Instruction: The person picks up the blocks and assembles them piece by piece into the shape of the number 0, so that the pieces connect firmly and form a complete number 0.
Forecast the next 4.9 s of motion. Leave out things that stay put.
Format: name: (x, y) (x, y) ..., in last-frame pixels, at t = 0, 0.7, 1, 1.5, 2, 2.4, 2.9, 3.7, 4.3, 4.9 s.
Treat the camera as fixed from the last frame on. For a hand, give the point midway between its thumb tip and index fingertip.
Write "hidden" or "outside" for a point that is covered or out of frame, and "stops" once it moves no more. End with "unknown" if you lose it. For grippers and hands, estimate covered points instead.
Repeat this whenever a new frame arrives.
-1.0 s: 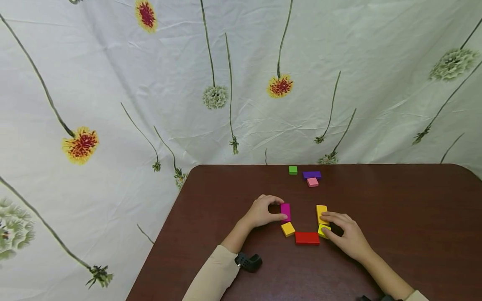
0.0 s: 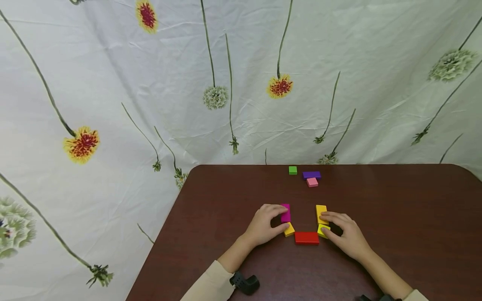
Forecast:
small pink square block: (313, 182) (313, 182) (313, 182) (313, 182) (313, 182) (311, 182) (315, 186) (315, 193) (316, 197) (316, 199)
right hand: (310, 224) (310, 224) (310, 224) (315, 204) (306, 183) (301, 182) (303, 187) (305, 193) (305, 196) (306, 198)

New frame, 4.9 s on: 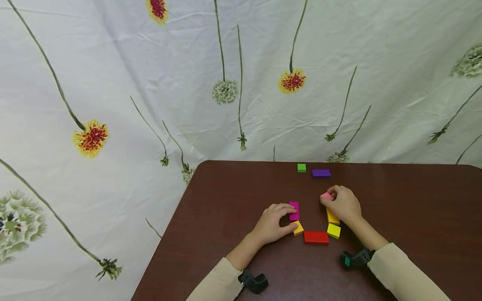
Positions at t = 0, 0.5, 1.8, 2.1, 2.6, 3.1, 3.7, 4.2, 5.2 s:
small green square block: (301, 167) (301, 167) (301, 167) (301, 167) (301, 167) (301, 167) (302, 168) (302, 172) (298, 193)

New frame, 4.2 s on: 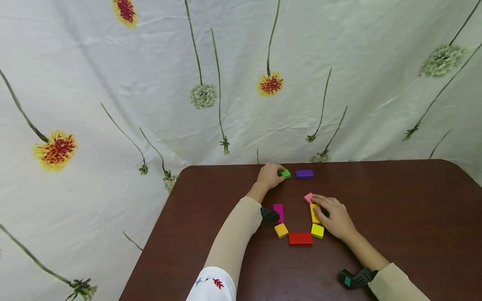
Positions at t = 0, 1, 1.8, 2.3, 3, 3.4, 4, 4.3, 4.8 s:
small green square block: (285, 174) (282, 195) (280, 199) stops
left hand: (275, 174) (271, 194) (269, 200) (268, 201) (270, 203) stops

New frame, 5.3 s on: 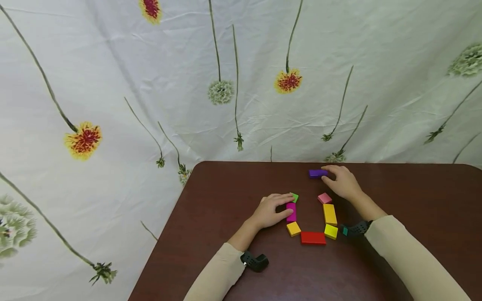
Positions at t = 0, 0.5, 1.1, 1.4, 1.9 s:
right hand: (313, 173) (307, 172) (306, 176) (303, 177) unknown

